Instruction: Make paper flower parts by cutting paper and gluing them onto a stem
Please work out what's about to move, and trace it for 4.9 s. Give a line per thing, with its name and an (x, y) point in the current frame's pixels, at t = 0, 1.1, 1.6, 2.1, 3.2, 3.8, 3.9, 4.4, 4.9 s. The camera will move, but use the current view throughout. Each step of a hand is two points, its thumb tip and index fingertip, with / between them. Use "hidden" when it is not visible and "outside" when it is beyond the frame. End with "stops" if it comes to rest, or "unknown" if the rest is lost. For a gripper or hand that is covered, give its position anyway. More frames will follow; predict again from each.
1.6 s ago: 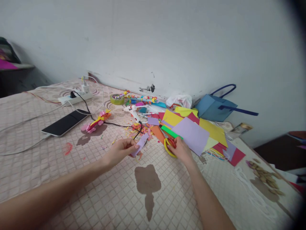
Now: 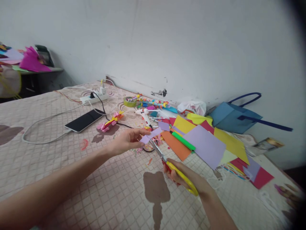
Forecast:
red and yellow scissors: (169, 164) (167, 165) (167, 166) (167, 166) (166, 166) (170, 156) (171, 154) (184, 144) (172, 153)
folded lilac paper piece: (147, 137) (147, 144) (147, 144) (147, 144) (146, 145) (149, 153) (151, 158) (154, 165) (153, 165)
narrow lilac paper strip: hidden hidden hidden hidden hidden (156, 146) (158, 150) (176, 146) hidden
right hand: (168, 171)/(165, 173) (165, 171)/(164, 175) (166, 170)/(163, 176) (166, 171)/(164, 176) (164, 171)/(165, 176) (162, 161)/(165, 160) (164, 157)/(164, 159) (176, 147)/(181, 146) (162, 156)/(163, 161)

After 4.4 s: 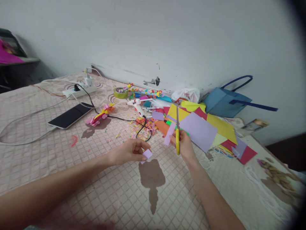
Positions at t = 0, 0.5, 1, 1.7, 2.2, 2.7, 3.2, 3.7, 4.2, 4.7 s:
red and yellow scissors: (177, 131) (164, 141) (163, 143) (161, 144) (159, 146) (160, 146) (162, 144) (166, 142) (160, 147) (151, 158)
folded lilac paper piece: (147, 155) (146, 154) (147, 150) (146, 151) (145, 158) (146, 160) (146, 157) (149, 154) (140, 133) (135, 126)
narrow lilac paper strip: (169, 134) hidden hidden (163, 130) stops
left hand: (148, 160)/(151, 150) (143, 151)/(145, 154) (140, 144)/(148, 138) (144, 141)/(143, 152) (149, 149)/(143, 156) (149, 158)/(148, 150) (150, 157)/(144, 159) (150, 151)/(148, 153) (140, 134)/(138, 136) (134, 124)/(135, 125)
right hand: (170, 135)/(175, 133) (155, 145)/(156, 149) (152, 151)/(156, 149) (149, 153)/(154, 150) (148, 155)/(152, 152) (148, 154)/(154, 150) (151, 150)/(156, 148) (153, 147)/(159, 147) (160, 144)/(152, 151) (156, 150)/(144, 167)

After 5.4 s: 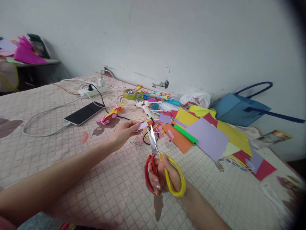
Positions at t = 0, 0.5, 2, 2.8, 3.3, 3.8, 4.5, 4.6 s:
red and yellow scissors: (159, 162) (159, 162) (160, 161) (179, 144) (182, 146) stops
folded lilac paper piece: (143, 126) (143, 126) (145, 131) (150, 157) (152, 152) (158, 159) (157, 154) (157, 154)
left hand: (141, 124)/(142, 125) (142, 125)/(142, 126) (145, 129)/(145, 129) (149, 153)/(152, 157) (149, 145)/(152, 147) (154, 155)/(158, 159) (156, 160)/(156, 161) (156, 158)/(155, 159)
right hand: (163, 153)/(151, 170) (164, 153)/(151, 171) (165, 152)/(156, 171) (180, 146)/(185, 145) (165, 148)/(160, 150) (158, 156)/(159, 158) (159, 153)/(160, 156) (159, 153)/(159, 156)

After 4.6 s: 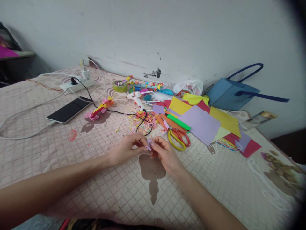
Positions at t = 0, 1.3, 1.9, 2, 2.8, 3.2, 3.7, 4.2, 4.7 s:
left hand: (149, 148)/(148, 149) (148, 147)/(145, 148) (148, 144)/(145, 141) (149, 146)/(146, 145) (151, 151)/(146, 152) (150, 150)/(145, 153) (151, 150)/(149, 154) (149, 148)/(146, 153) (149, 142)/(148, 151)

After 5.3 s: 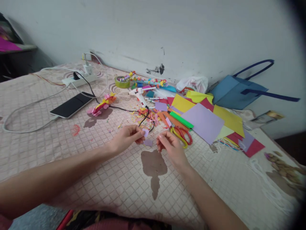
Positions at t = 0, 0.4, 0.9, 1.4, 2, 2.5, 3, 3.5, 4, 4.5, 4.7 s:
red and yellow scissors: (177, 132) (177, 132) (177, 132) (176, 133) (179, 129) (186, 121) (175, 128) (164, 136) (160, 136) (156, 139) (156, 139)
folded lilac paper piece: (145, 133) (148, 142) (149, 144) (144, 137) (145, 139) (147, 140) (147, 138) (149, 139) (149, 145) stops
left hand: (146, 132)/(143, 137) (150, 139)/(147, 143) (151, 141)/(147, 144) (146, 132)/(142, 137) (146, 135)/(143, 137) (146, 139)/(145, 138) (148, 137)/(146, 135) (150, 140)/(146, 140) (151, 142)/(147, 144) stops
right hand: (160, 135)/(159, 140) (151, 142)/(152, 146) (149, 145)/(151, 150) (177, 134)/(184, 131) (180, 130)/(184, 128) (178, 127)/(181, 128) (167, 133)/(167, 134) (152, 143)/(157, 142) (150, 144)/(157, 141) (148, 147)/(154, 143) (148, 146)/(154, 142)

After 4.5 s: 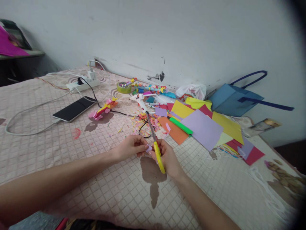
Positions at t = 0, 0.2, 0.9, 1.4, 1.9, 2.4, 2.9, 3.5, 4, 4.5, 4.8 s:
red and yellow scissors: (156, 144) (156, 144) (162, 141) (152, 157) (150, 158) (151, 157) (152, 158) (152, 158) (153, 157) (176, 136) (176, 138)
folded lilac paper piece: (149, 149) (149, 148) (148, 145) (139, 124) (136, 121) (138, 123) (138, 125) (138, 128) (136, 130) (142, 141) (142, 141)
left hand: (152, 147)/(147, 149) (152, 147)/(146, 149) (150, 145)/(145, 147) (138, 125)/(138, 125) (136, 123)/(136, 123) (137, 124)/(137, 125) (140, 128)/(138, 127) (139, 133)/(137, 131) (137, 134)/(136, 131) (144, 141)/(141, 143) (145, 141)/(143, 141)
right hand: (148, 152)/(154, 148) (148, 151)/(154, 148) (153, 146)/(157, 146) (162, 147)/(145, 165) (159, 150)/(144, 168) (158, 148)/(144, 166) (159, 150)/(146, 167) (158, 150)/(147, 170) (160, 151)/(149, 169) (177, 137)/(182, 137) (180, 134)/(182, 134)

